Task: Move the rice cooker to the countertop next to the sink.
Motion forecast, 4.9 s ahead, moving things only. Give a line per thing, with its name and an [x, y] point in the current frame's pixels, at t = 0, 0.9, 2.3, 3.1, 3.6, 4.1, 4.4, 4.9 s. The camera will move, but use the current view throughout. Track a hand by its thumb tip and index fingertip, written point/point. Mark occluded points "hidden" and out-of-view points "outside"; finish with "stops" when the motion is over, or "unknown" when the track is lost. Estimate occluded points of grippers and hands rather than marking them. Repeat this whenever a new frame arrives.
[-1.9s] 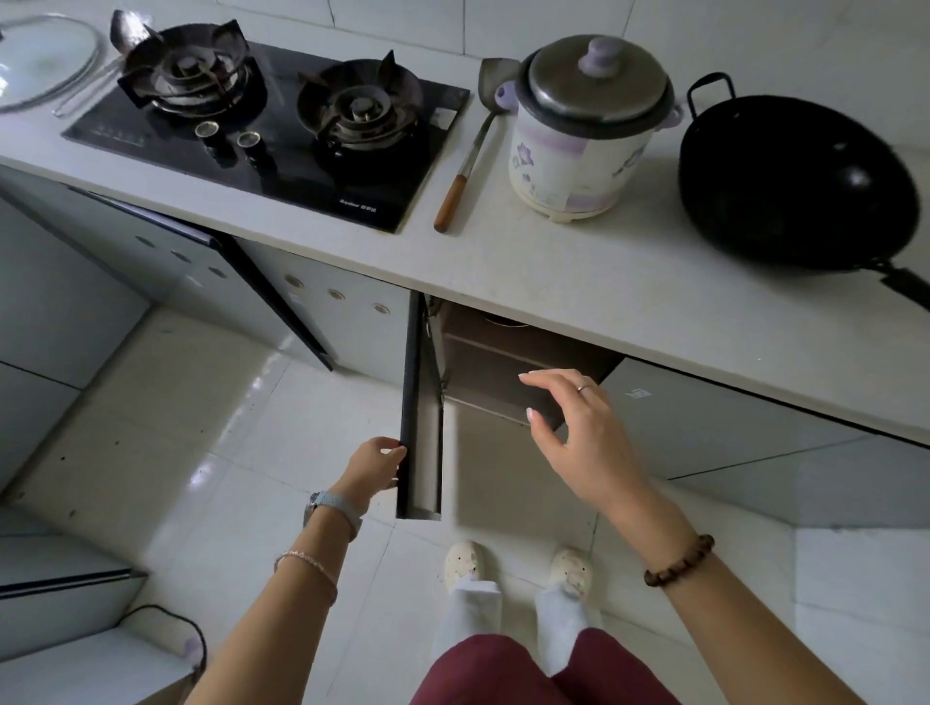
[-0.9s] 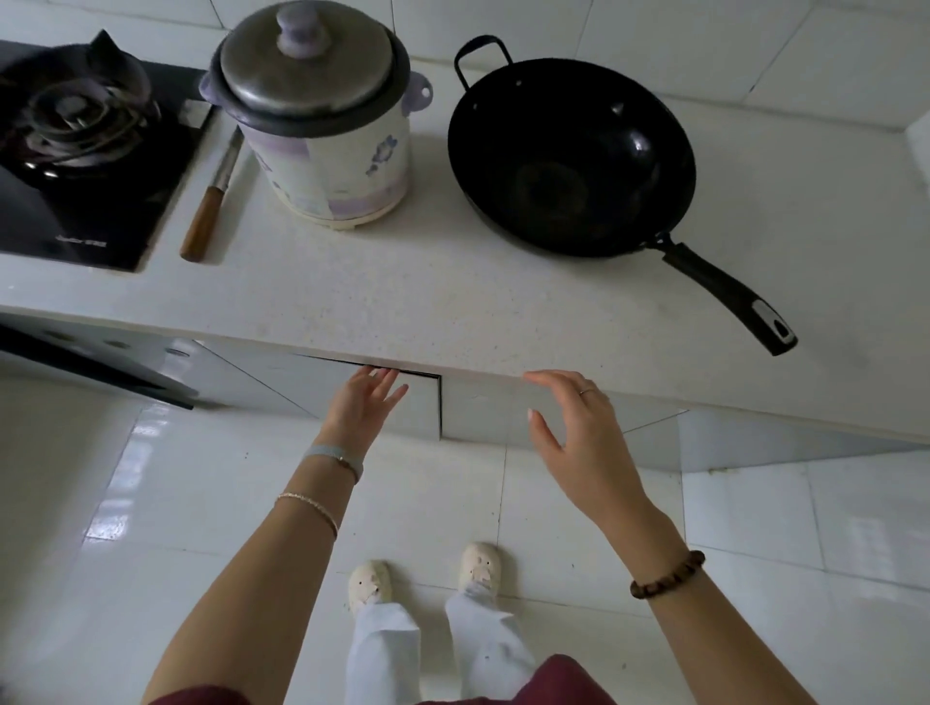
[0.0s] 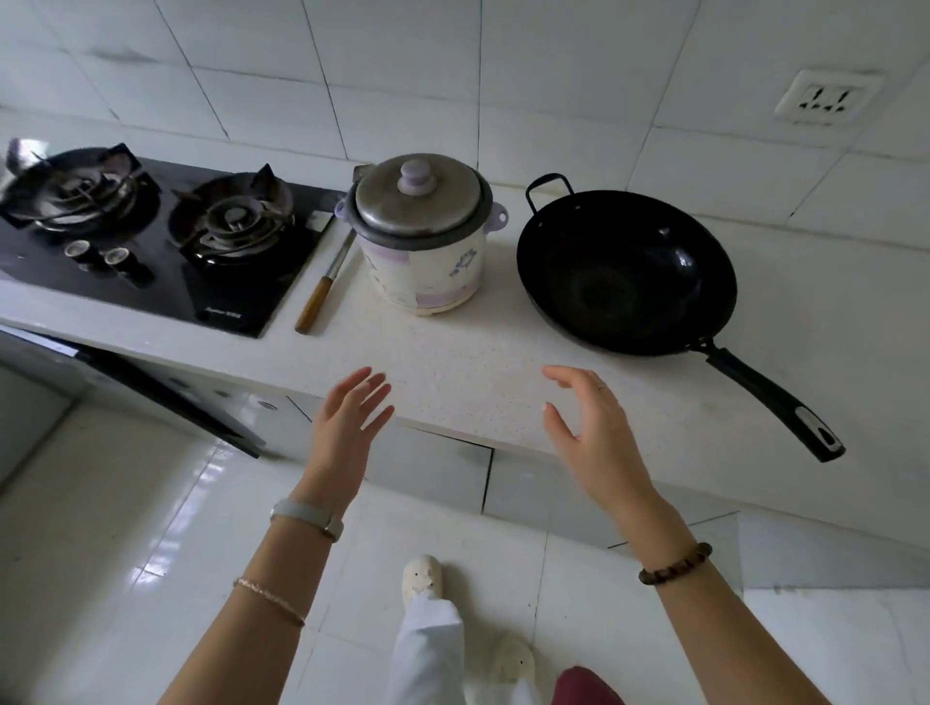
white and purple rice cooker: [421, 233] [421, 233] [400, 224] [80, 298] outside outside outside outside
left hand: [364, 388]/[371, 372] [315, 216]/[324, 211] [299, 205]/[308, 224] outside outside outside outside outside
right hand: [545, 406]/[543, 368] [502, 215]/[506, 210] [490, 187]/[481, 204] [179, 197]/[184, 225] outside outside outside outside

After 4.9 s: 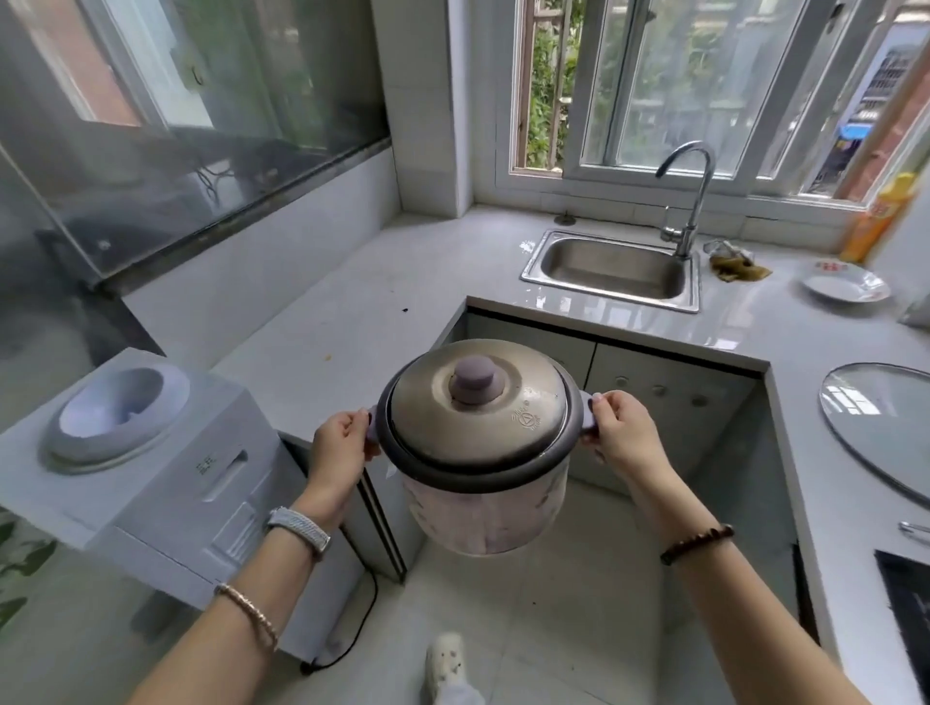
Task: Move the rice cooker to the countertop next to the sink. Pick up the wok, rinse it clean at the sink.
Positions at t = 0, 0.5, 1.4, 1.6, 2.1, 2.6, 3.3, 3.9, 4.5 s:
white and purple rice cooker: [480, 439] [425, 328] [378, 239] [374, 233] [373, 242] stops
left hand: [362, 412]/[368, 439] [340, 309]/[347, 325] [318, 231]/[326, 232] [318, 225]/[324, 227] [322, 234]/[327, 237] [324, 233]/[330, 234] [342, 224]/[337, 220] [372, 264]/[371, 256] [517, 298]/[524, 286]
right hand: [595, 396]/[588, 418] [503, 287]/[498, 300] [427, 200]/[423, 205] [420, 195]/[417, 202] [415, 201]/[411, 209] [414, 203]/[412, 211] [438, 200]/[438, 192] [474, 246]/[477, 236] [629, 328]/[642, 317]

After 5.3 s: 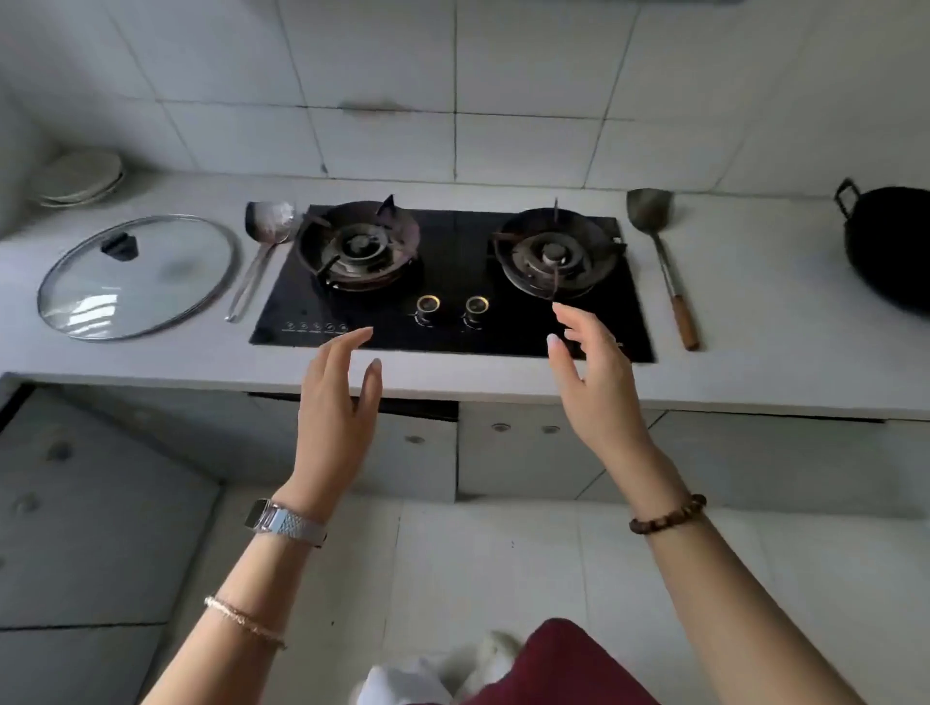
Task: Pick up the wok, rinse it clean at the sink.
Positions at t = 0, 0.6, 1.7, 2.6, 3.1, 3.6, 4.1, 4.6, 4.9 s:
black wok: [892, 247] [892, 247] [892, 247] [892, 247] [892, 247] [905, 271] [907, 267] [910, 267] [870, 256]
left hand: [373, 364]/[369, 331] [654, 348]/[656, 321] outside outside outside outside outside outside outside
right hand: [553, 339]/[556, 306] [862, 431]/[868, 405] outside outside outside outside outside outside outside

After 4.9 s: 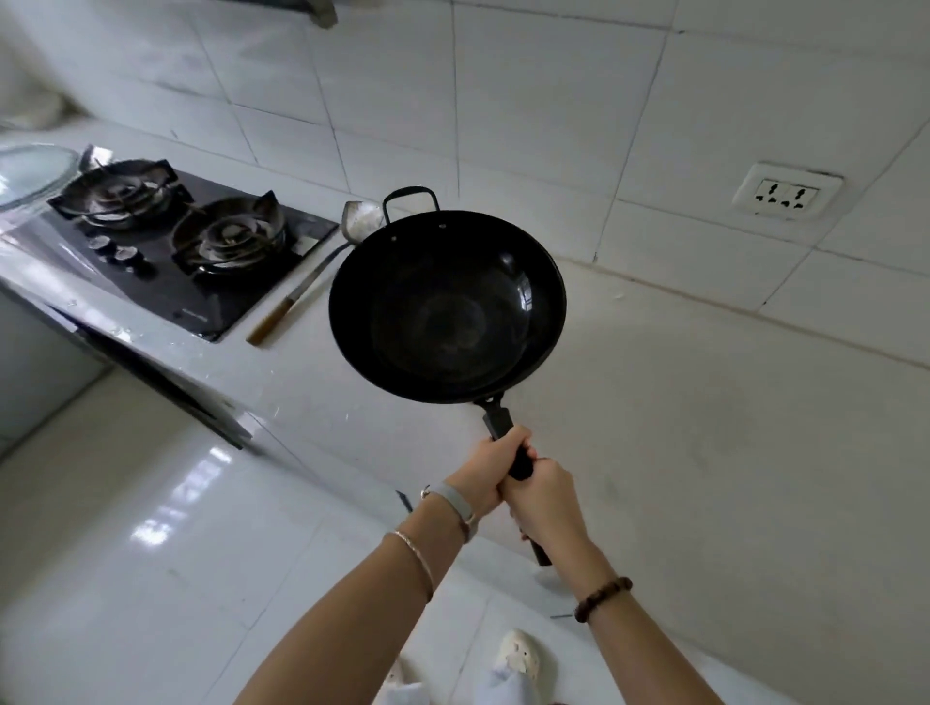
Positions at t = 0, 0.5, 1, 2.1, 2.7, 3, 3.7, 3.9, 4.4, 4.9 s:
black wok: [448, 307] [149, 330] outside outside outside outside outside outside outside outside
left hand: [534, 439]/[529, 448] [244, 449]/[225, 461] outside outside outside outside outside outside outside outside
right hand: [507, 470]/[503, 491] [206, 494]/[204, 511] outside outside outside outside outside outside outside outside

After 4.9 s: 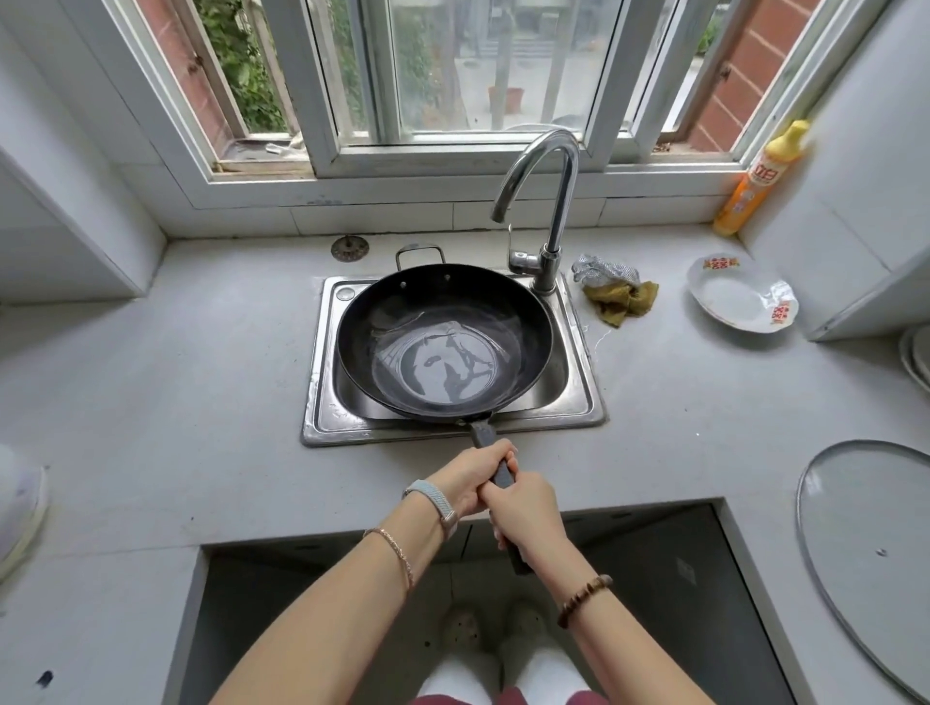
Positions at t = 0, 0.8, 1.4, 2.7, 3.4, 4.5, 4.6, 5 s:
left hand: [515, 457]/[508, 455] [510, 449]/[508, 459] [448, 365]/[454, 352] [428, 303]/[427, 274] [409, 337]/[409, 309] [492, 452]/[492, 476] [499, 452]/[497, 474] [502, 455]/[494, 480]
right hand: [484, 488]/[487, 500] [475, 490]/[480, 493] [546, 389]/[550, 369] [517, 265]/[512, 225] [529, 272]/[526, 241] [476, 490]/[474, 500] [478, 492]/[475, 499] [477, 488]/[468, 485]

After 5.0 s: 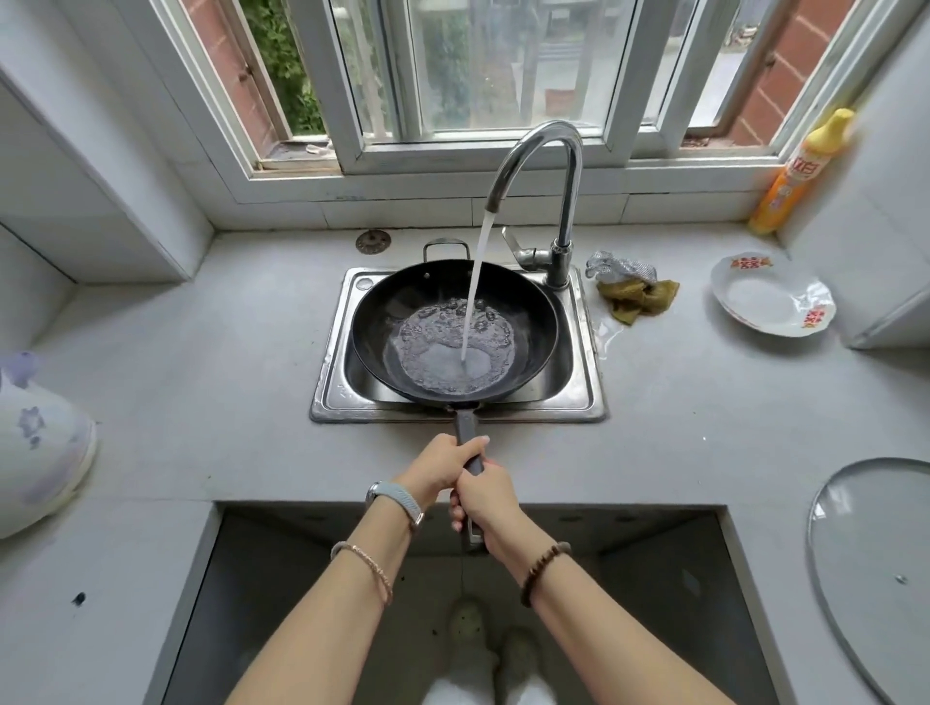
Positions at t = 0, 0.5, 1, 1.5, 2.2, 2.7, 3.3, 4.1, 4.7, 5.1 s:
black wok: [455, 331] [456, 339] [461, 340] [460, 347] [456, 360] [456, 360] [455, 360] [457, 364] [454, 359] [458, 366]
left hand: [487, 440]/[474, 463] [480, 467]/[464, 490] [475, 495]/[466, 514] [473, 471]/[461, 495] [476, 502]/[462, 524] [481, 496]/[466, 518] [475, 493]/[464, 521] [480, 517]/[461, 541] [480, 480]/[458, 517] [480, 533]/[454, 555]
right hand: [456, 468]/[449, 466] [441, 503]/[434, 506] [432, 533]/[422, 532] [431, 512]/[422, 526] [430, 551]/[422, 557] [434, 548]/[429, 555] [422, 544]/[419, 551] [427, 573]/[419, 573] [421, 534]/[420, 539] [416, 581]/[415, 573]

